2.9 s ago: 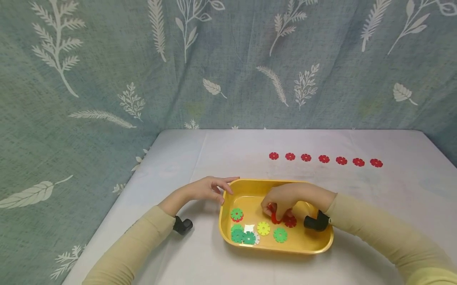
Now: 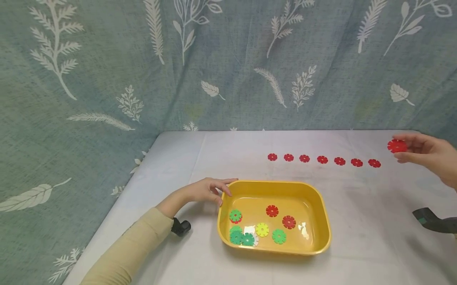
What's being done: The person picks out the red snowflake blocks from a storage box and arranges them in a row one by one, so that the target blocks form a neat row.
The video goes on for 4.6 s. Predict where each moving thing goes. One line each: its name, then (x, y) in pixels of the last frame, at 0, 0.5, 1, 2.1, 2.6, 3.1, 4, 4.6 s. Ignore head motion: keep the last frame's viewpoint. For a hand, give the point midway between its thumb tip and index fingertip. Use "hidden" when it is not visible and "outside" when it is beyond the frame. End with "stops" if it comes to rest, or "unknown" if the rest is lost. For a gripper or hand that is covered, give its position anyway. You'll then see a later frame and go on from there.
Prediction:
red snowflake block: (397, 146) (409, 144) (413, 144) (394, 163) (390, 164) stops
right hand: (381, 145) (396, 142) (399, 142) (384, 160) (389, 165) (393, 163) (341, 146) (284, 171)

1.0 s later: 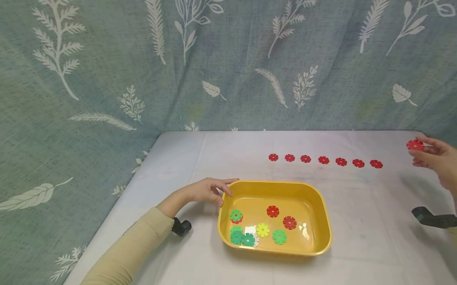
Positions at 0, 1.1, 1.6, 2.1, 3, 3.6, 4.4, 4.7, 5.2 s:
red snowflake block: (416, 145) (396, 163) (392, 164) stops
right hand: (401, 143) (386, 160) (390, 165) (395, 164) (342, 146) (285, 171) (263, 207) (264, 214) (258, 215)

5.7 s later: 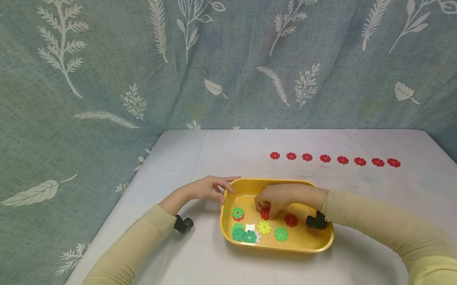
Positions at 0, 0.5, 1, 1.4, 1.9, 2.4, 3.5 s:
red snowflake block: (266, 213) (261, 212) (258, 209) (259, 198) (283, 182) (320, 168) (421, 143)
right hand: (257, 215) (252, 214) (250, 209) (250, 200) (274, 184) (309, 171) (406, 136)

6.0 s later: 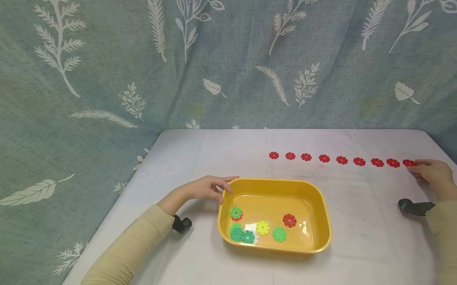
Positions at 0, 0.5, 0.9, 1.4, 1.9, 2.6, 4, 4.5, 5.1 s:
red snowflake block: (289, 220) (289, 220) (289, 220) (289, 220) (289, 220) (289, 220) (260, 219) (260, 218) (257, 216)

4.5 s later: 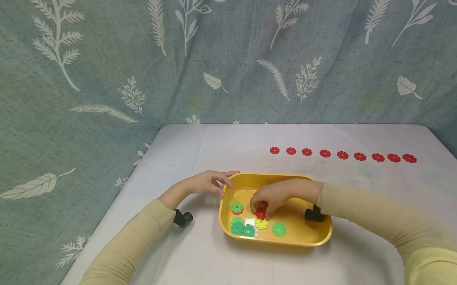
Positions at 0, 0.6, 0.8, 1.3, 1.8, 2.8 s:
red snowflake block: (261, 213) (257, 210) (255, 208) (255, 194) (269, 177) hidden
right hand: (252, 216) (248, 213) (247, 210) (246, 196) (260, 179) unknown

